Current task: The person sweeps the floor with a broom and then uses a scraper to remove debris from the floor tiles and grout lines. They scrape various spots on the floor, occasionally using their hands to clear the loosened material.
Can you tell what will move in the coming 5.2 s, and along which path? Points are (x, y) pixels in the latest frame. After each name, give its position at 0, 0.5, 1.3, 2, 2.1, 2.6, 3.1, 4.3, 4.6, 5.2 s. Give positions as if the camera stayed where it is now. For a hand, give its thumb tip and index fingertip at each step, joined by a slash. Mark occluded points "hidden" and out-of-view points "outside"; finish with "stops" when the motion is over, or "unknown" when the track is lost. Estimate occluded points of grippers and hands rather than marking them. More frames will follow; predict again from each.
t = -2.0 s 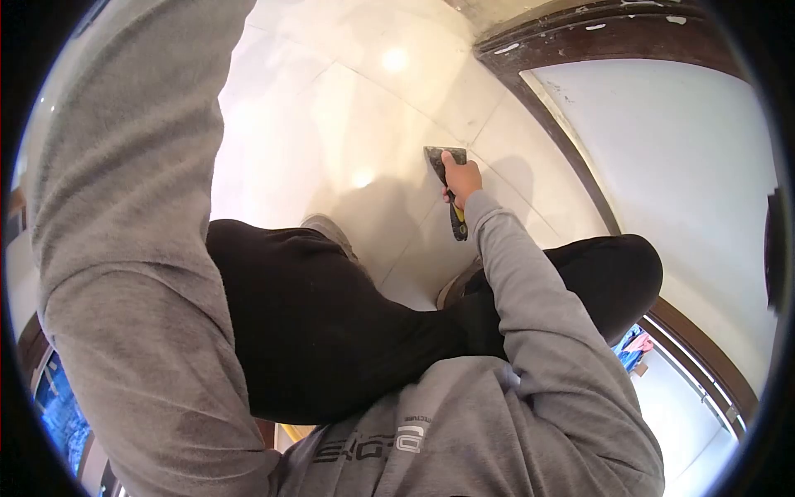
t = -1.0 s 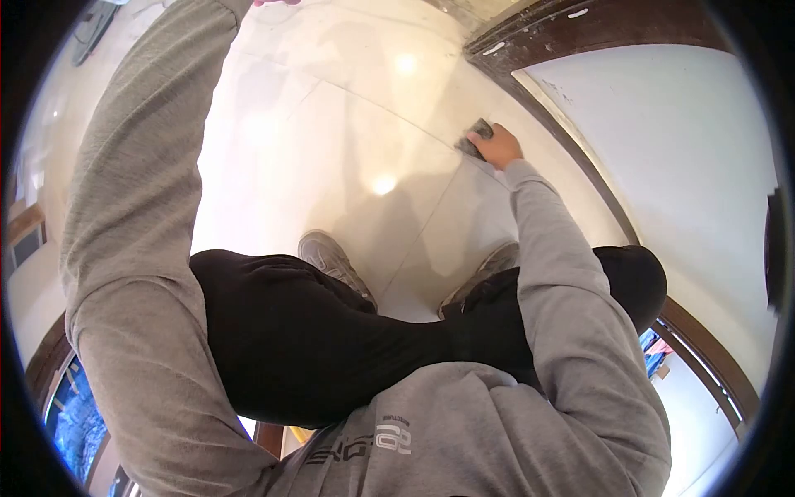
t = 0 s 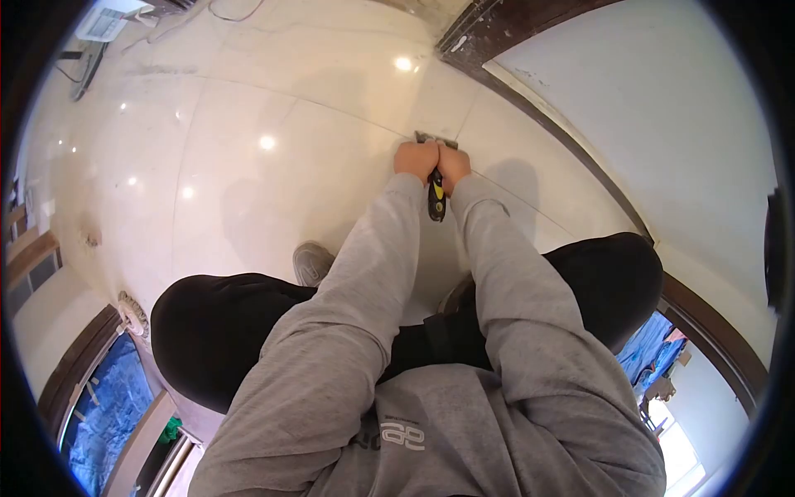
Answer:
scraper with black and yellow handle: (436, 178) (438, 182) (439, 180) (439, 172) (439, 169) (439, 171) (440, 175) (445, 139) (479, 150) (455, 126)
left hand: (427, 139)/(423, 155) (428, 143)/(416, 156) (429, 136)/(421, 153) (429, 130)/(420, 144) (432, 132)/(425, 145) (432, 132)/(420, 146) (429, 130)/(419, 145) (442, 154)/(472, 171) (436, 145)/(456, 167) (455, 111)/(466, 130)
right hand: (435, 140)/(433, 150) (438, 142)/(437, 153) (434, 136)/(430, 147) (432, 135)/(429, 143) (434, 140)/(433, 147) (436, 131)/(433, 138) (440, 132)/(437, 139) (437, 134)/(455, 130) (466, 149)/(484, 154) (457, 124)/(476, 135)

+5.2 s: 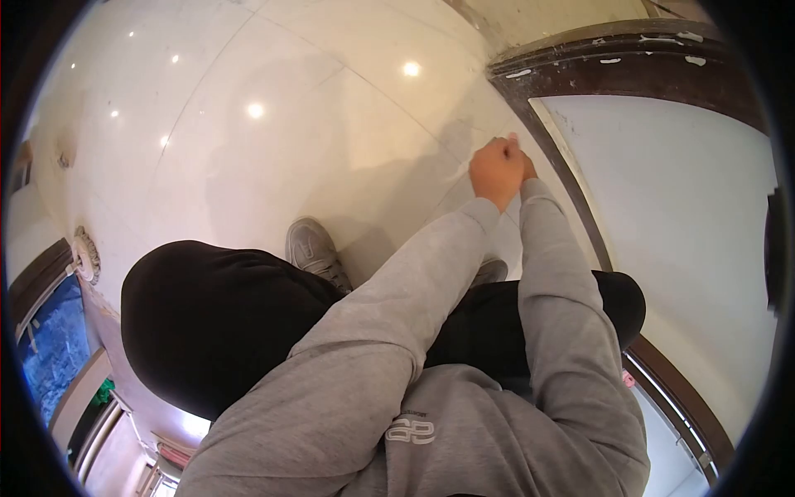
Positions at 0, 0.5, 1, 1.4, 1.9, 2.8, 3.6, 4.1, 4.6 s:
scraper with black and yellow handle: (487, 144) (475, 120) (446, 140) (501, 136) (483, 124) (468, 86) (464, 70) (466, 89) (488, 130)
left hand: (507, 132)/(507, 152) (626, 144)/(610, 150) (634, 185)/(619, 187) (635, 155)/(622, 162) (468, 120)/(461, 133) (461, 79)/(452, 90) (448, 60)/(452, 76) (456, 80)/(446, 95) (464, 123)/(472, 139)
right hand: (488, 143)/(499, 157) (467, 112)/(471, 109) (439, 133)/(449, 143) (496, 122)/(499, 120) (480, 135)/(484, 112) (462, 86)/(463, 92) (452, 78)/(456, 82) (465, 92)/(465, 80) (483, 141)/(485, 120)

